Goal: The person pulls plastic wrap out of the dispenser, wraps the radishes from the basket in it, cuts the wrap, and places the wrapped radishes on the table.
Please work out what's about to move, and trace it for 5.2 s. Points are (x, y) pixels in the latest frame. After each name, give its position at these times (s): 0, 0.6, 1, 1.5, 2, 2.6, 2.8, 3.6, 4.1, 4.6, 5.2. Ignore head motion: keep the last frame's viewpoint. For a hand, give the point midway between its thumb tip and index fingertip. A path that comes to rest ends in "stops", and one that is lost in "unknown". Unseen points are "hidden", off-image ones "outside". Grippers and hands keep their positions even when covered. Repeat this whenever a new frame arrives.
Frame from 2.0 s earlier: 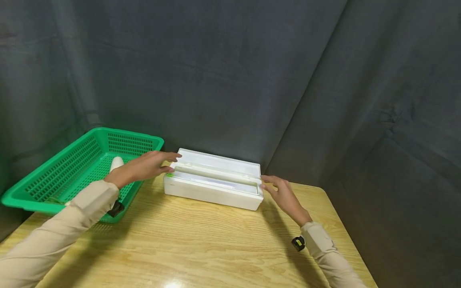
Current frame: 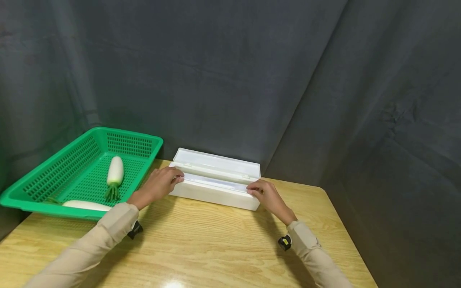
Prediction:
left hand: (184, 181) (185, 180) (182, 179) (184, 177) (189, 180) (192, 179) (192, 178) (194, 177) (194, 178) (194, 179) (191, 181)
right hand: (249, 192) (249, 193) (250, 192) (249, 191) (241, 192) (239, 189) stops

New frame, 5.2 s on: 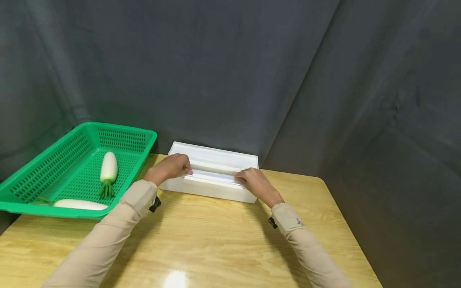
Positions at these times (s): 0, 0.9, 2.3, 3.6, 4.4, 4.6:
left hand: (188, 176) (191, 174) (204, 176) (192, 171) (192, 173) (191, 175)
right hand: (237, 182) (238, 179) (241, 175) (242, 182) (249, 179) (247, 178)

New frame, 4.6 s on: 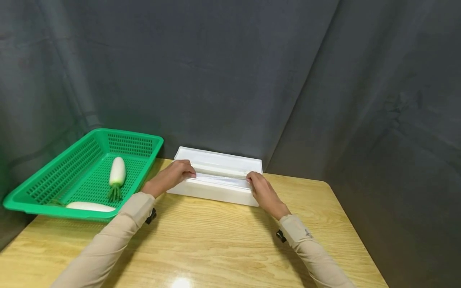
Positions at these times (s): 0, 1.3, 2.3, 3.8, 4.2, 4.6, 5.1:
left hand: (196, 178) (188, 170) (189, 168) (185, 165) stops
right hand: (250, 182) (251, 185) (255, 178) (257, 177) (259, 175) (260, 177) (263, 177)

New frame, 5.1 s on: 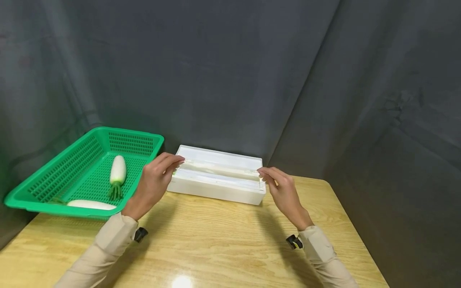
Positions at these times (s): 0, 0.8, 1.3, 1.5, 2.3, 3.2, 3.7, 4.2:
right hand: (263, 176) (266, 172) (268, 172) (269, 173) (271, 170) (275, 166) (277, 166) (279, 165)

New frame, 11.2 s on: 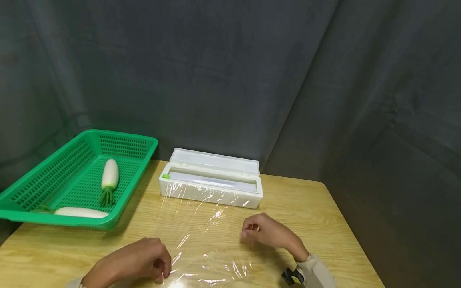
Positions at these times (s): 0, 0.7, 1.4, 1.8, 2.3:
left hand: (160, 284) (172, 266) (165, 208) (144, 172) (120, 142)
right hand: (246, 239) (256, 203) (259, 192) stops

